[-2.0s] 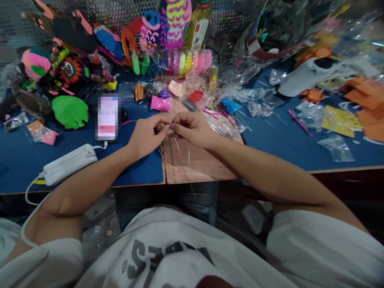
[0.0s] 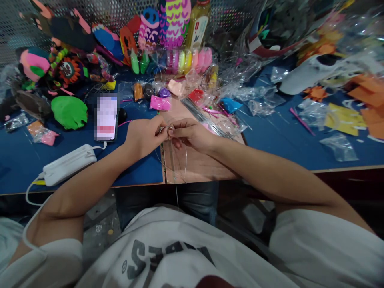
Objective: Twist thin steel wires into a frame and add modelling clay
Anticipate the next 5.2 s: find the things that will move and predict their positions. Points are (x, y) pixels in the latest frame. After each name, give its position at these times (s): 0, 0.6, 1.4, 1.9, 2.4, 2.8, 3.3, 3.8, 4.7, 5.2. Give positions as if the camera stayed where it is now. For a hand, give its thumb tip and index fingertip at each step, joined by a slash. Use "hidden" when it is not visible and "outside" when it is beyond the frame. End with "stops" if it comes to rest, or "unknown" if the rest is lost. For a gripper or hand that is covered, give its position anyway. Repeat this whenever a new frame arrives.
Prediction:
left hand: (165, 130)/(163, 130) (163, 128)/(161, 131) (172, 129)/(166, 133) (165, 123)/(162, 127) (167, 117)/(164, 133) (171, 127)/(166, 129) (172, 126)/(166, 127) (176, 132)/(166, 133) (171, 121)/(168, 122) (171, 117)/(167, 123)
right hand: (165, 135)/(170, 137) (166, 129)/(173, 135) (169, 130)/(173, 136) (171, 137)/(176, 142) (171, 132)/(178, 138) (173, 132)/(178, 135) (172, 133)/(180, 137) (171, 135)/(178, 139) (168, 126)/(176, 134) (172, 123)/(190, 137)

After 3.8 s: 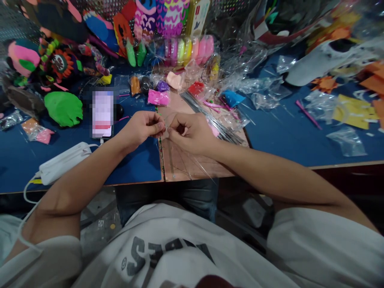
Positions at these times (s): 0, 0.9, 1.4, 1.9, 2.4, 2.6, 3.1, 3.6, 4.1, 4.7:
thin steel wire loop frame: (171, 146) (170, 144) (172, 141) (165, 141) (163, 140) (162, 140) (160, 141) (158, 140) (158, 138) (160, 136)
left hand: (174, 128)/(163, 129) (168, 117)/(165, 118) (168, 113)/(164, 119) (163, 103)/(170, 118) (170, 106)/(168, 119) (168, 104)/(167, 119) (166, 101)/(163, 114) (159, 102)/(158, 113) (158, 104)/(156, 113) (156, 104)/(157, 114)
right hand: (169, 132)/(176, 136) (165, 122)/(174, 130) (169, 119)/(188, 133) (176, 120)/(189, 130) (170, 121)/(184, 131) (169, 123)/(184, 132) (163, 127)/(178, 138) (155, 135)/(174, 141) (152, 133)/(162, 136) (154, 128)/(163, 132)

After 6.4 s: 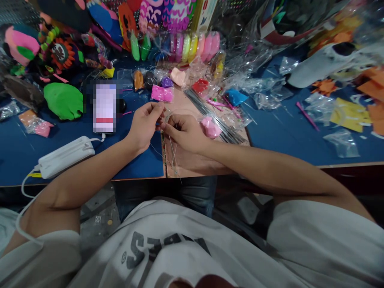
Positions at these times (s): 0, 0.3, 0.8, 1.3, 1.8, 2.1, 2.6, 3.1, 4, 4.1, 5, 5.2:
thin steel wire loop frame: (164, 134) (164, 134) (164, 132) (155, 120) (151, 112) (150, 110) (145, 108) (143, 106) (145, 102) (145, 102) (152, 91) (152, 92)
left hand: (168, 98)/(165, 112) (168, 100)/(164, 114) (166, 100)/(165, 112) (146, 75)/(149, 95) (140, 64)/(143, 87) (142, 65)/(145, 88) (129, 57)/(134, 75) (127, 58)/(136, 75) (119, 65)/(146, 81) (115, 64)/(144, 80) (114, 63)/(138, 67) (128, 68)/(139, 69)
right hand: (159, 124)/(172, 134) (157, 129)/(170, 136) (155, 133)/(167, 135) (153, 147)/(162, 144) (155, 146)/(162, 144) (159, 143)/(163, 143) (155, 141)/(165, 146) (160, 137)/(169, 146) (158, 134)/(164, 140) (158, 134)/(164, 140) (183, 107)/(180, 112) (183, 110)/(180, 112)

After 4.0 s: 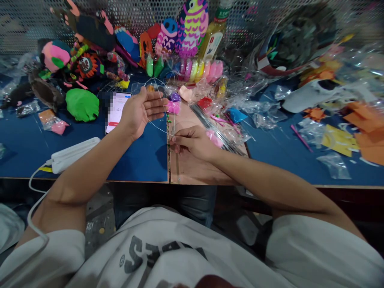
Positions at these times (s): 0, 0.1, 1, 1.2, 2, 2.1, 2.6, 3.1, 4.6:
thin steel wire loop frame: (158, 110) (159, 111) (164, 102) (164, 103) (163, 101) (163, 101) (160, 100) (162, 103) (164, 147)
left hand: (140, 79)/(160, 93) (137, 77)/(159, 92) (138, 76)/(156, 82) (148, 82)/(156, 83) (149, 81)/(155, 84) (144, 80)/(155, 88) (128, 70)/(148, 83) (135, 73)/(156, 87) (178, 120)/(177, 127)
right hand: (168, 140)/(171, 146) (168, 140)/(171, 146) (190, 118)/(187, 123) (190, 121)/(187, 123) (186, 122)/(188, 126) (190, 120)/(189, 124) (183, 124)/(186, 129) (175, 133)/(171, 141) (186, 120)/(176, 123)

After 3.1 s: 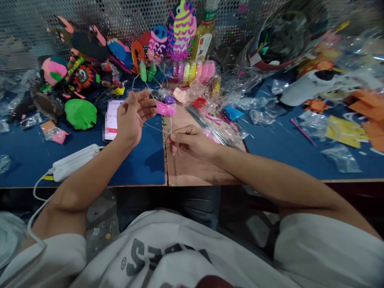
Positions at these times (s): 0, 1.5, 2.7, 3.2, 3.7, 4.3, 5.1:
thin steel wire loop frame: (153, 109) (159, 150) (162, 153) (164, 152) (166, 152) (169, 153) (166, 153)
left hand: (124, 82)/(148, 93) (172, 123)/(171, 130) (181, 133)/(173, 139) (180, 140)/(176, 142) (176, 127)/(176, 140) (175, 130)/(175, 141) (176, 135)/(174, 147)
right hand: (168, 136)/(165, 145) (177, 124)/(169, 126) (174, 134)/(174, 138) (173, 137)/(178, 144) (173, 127)/(176, 136) (174, 127)/(174, 135) (180, 136)/(179, 136)

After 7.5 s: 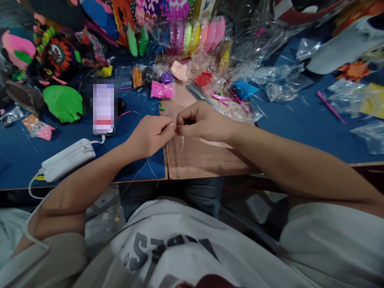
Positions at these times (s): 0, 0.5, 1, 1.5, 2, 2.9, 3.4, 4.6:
thin steel wire loop frame: (165, 147) (167, 146) (167, 142) (162, 144) (162, 144) (163, 138) (170, 142) (164, 135)
left hand: (172, 127)/(164, 139) (171, 122)/(165, 137) (168, 120)/(165, 135) (167, 122)/(164, 135) (165, 120)/(165, 132) (167, 105)/(165, 117) (170, 108)/(168, 108) (163, 103)/(161, 107)
right hand: (172, 133)/(188, 134) (175, 124)/(183, 133) (170, 120)/(175, 127) (173, 125)/(175, 131) (163, 122)/(174, 124) (161, 128)/(170, 132) (159, 127)/(161, 130) (163, 114)/(174, 118)

